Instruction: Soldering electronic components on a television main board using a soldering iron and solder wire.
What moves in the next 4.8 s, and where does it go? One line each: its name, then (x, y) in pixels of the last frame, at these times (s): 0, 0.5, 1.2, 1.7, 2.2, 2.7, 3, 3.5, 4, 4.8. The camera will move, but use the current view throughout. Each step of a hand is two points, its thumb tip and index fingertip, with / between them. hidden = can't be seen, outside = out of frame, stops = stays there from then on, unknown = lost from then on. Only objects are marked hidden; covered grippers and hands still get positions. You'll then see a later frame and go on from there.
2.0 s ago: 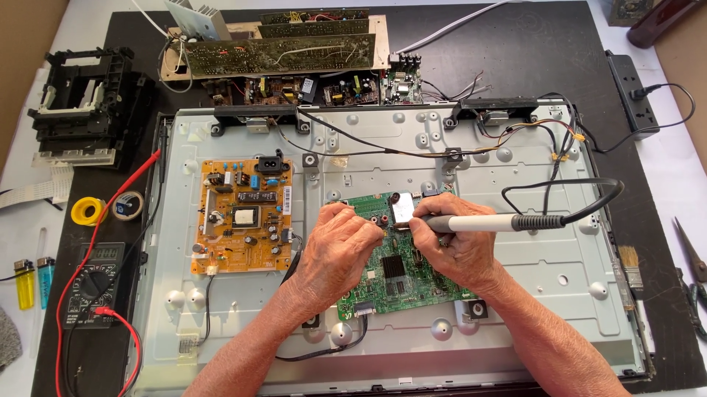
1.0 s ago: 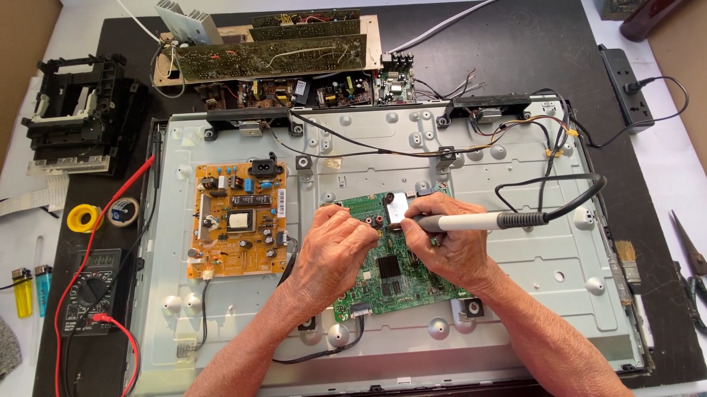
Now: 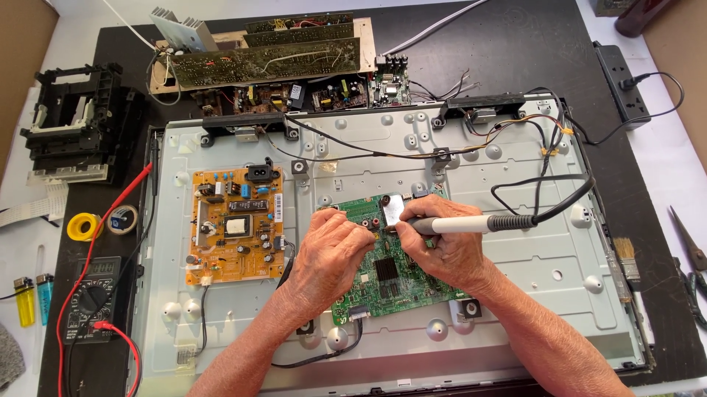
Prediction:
white and grey soldering iron: (461, 225) (459, 230) (458, 236) (455, 231) (457, 228) (462, 226) (458, 225) (417, 211) (412, 221) (455, 237)
left hand: (376, 242)/(373, 243) (378, 243)/(374, 242) (378, 243)/(375, 244) (378, 244)/(375, 244) (377, 245)/(374, 246) (374, 242)/(369, 245) (360, 245)/(357, 248) (373, 234)/(368, 232) (370, 246)/(365, 250) (369, 243)/(366, 251)
right hand: (395, 215)/(401, 222) (395, 218)/(402, 223) (394, 225)/(402, 228) (396, 223)/(401, 226) (395, 221)/(403, 223) (392, 221)/(399, 219) (401, 223)/(399, 218) (421, 206)/(425, 208) (417, 210)/(420, 213) (398, 229)/(401, 224)

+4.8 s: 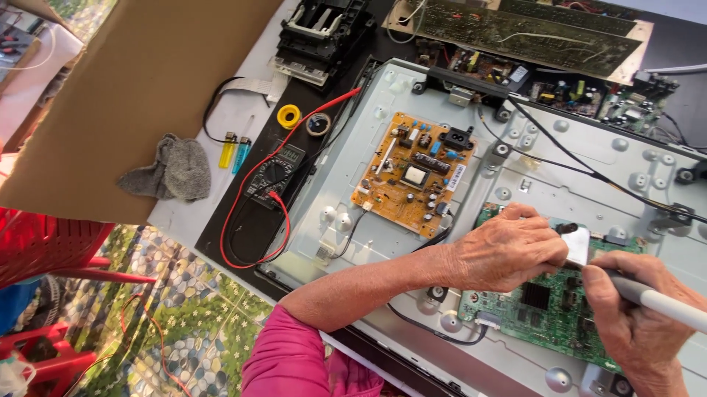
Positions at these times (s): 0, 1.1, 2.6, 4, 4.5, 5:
white and grey soldering iron: (676, 309) outside (683, 312) stops
right hand: (596, 262)/(599, 259) (609, 259)/(614, 264) (602, 258)/(606, 263) (606, 258)/(611, 267) stops

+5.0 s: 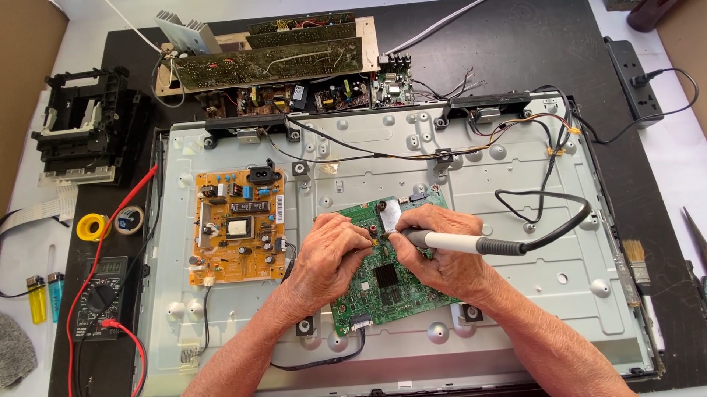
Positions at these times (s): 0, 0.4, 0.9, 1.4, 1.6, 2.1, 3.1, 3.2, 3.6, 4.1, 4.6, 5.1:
white and grey soldering iron: (452, 243) (453, 242) (456, 238) (516, 219) (542, 193) (493, 181) (481, 188) (477, 192) (468, 200) (477, 220) (454, 236) (453, 242)
green television main board: (388, 260) (387, 261) (390, 263) (396, 263) (398, 264) (400, 260) (392, 253) (392, 251) (396, 243) stops
left hand: (375, 248)/(368, 248) (374, 250)/(369, 249) (375, 250)/(369, 250) (371, 248)/(367, 248) (367, 243)/(364, 244) (357, 232)/(356, 233) (334, 217)/(334, 220) (338, 219)/(337, 220) (345, 224)/(345, 223) (357, 236)/(357, 235) (358, 237)/(360, 236) (351, 237)/(351, 239)
right hand: (390, 226)/(399, 233) (391, 228)/(400, 232) (393, 227)/(401, 231) (427, 205)/(428, 206) (448, 183)/(452, 187) (425, 180)/(432, 190) (419, 181)/(428, 186) (419, 181)/(427, 187) (417, 182)/(431, 182) (397, 227)/(399, 222) (383, 235)/(387, 228) (380, 237)/(384, 230)

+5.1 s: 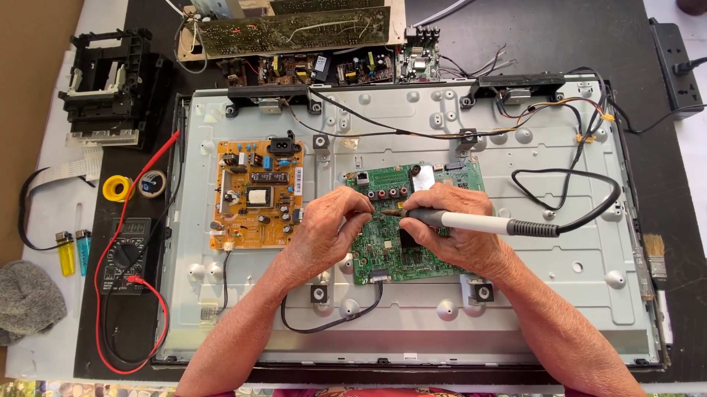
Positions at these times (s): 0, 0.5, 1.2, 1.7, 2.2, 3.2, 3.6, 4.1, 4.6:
white and grey soldering iron: (475, 223) (473, 226) (472, 227) (470, 228) (468, 230) stops
left hand: (369, 212)/(368, 214) (365, 209)/(364, 214) (360, 209)/(358, 213) (360, 208)/(358, 214) (358, 207)/(355, 214) (352, 202)/(349, 205) stops

